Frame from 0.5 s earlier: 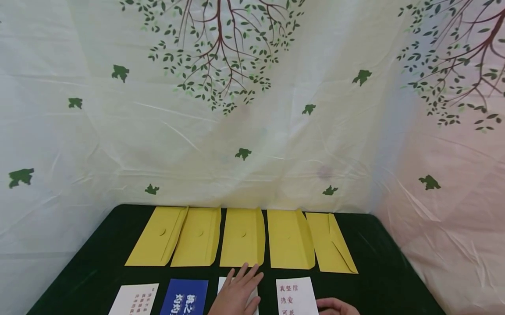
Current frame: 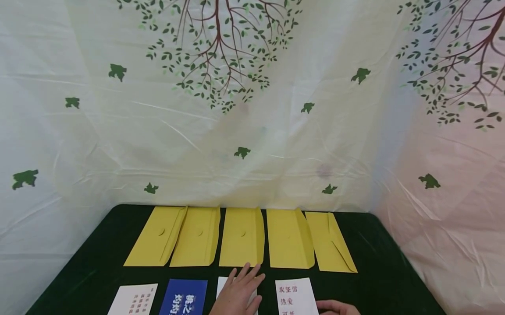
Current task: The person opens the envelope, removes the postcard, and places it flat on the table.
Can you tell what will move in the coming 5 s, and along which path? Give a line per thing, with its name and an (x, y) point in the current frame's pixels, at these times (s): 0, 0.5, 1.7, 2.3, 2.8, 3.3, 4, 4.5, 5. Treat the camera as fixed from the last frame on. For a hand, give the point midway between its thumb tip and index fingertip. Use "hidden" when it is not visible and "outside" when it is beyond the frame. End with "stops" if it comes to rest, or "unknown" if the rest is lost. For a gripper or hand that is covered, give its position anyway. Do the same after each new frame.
yellow envelope: (330, 242) (330, 242) (330, 242) (330, 242) (330, 242) (318, 224) (328, 232) stops
left hand: (265, 288) (269, 285) (298, 285) (322, 286) (336, 286) (337, 282) (340, 277) stops

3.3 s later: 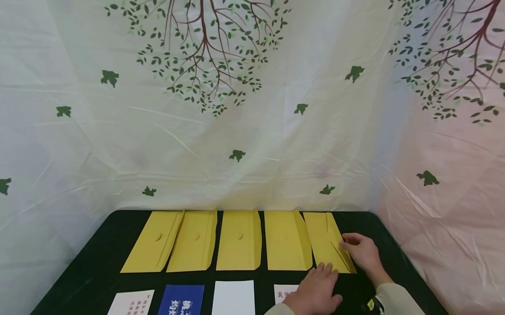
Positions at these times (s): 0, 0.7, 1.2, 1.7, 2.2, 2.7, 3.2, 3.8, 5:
right hand: (343, 240) (339, 240) (339, 241) (339, 242) (339, 242) (340, 243) (341, 242) (345, 240) (356, 235)

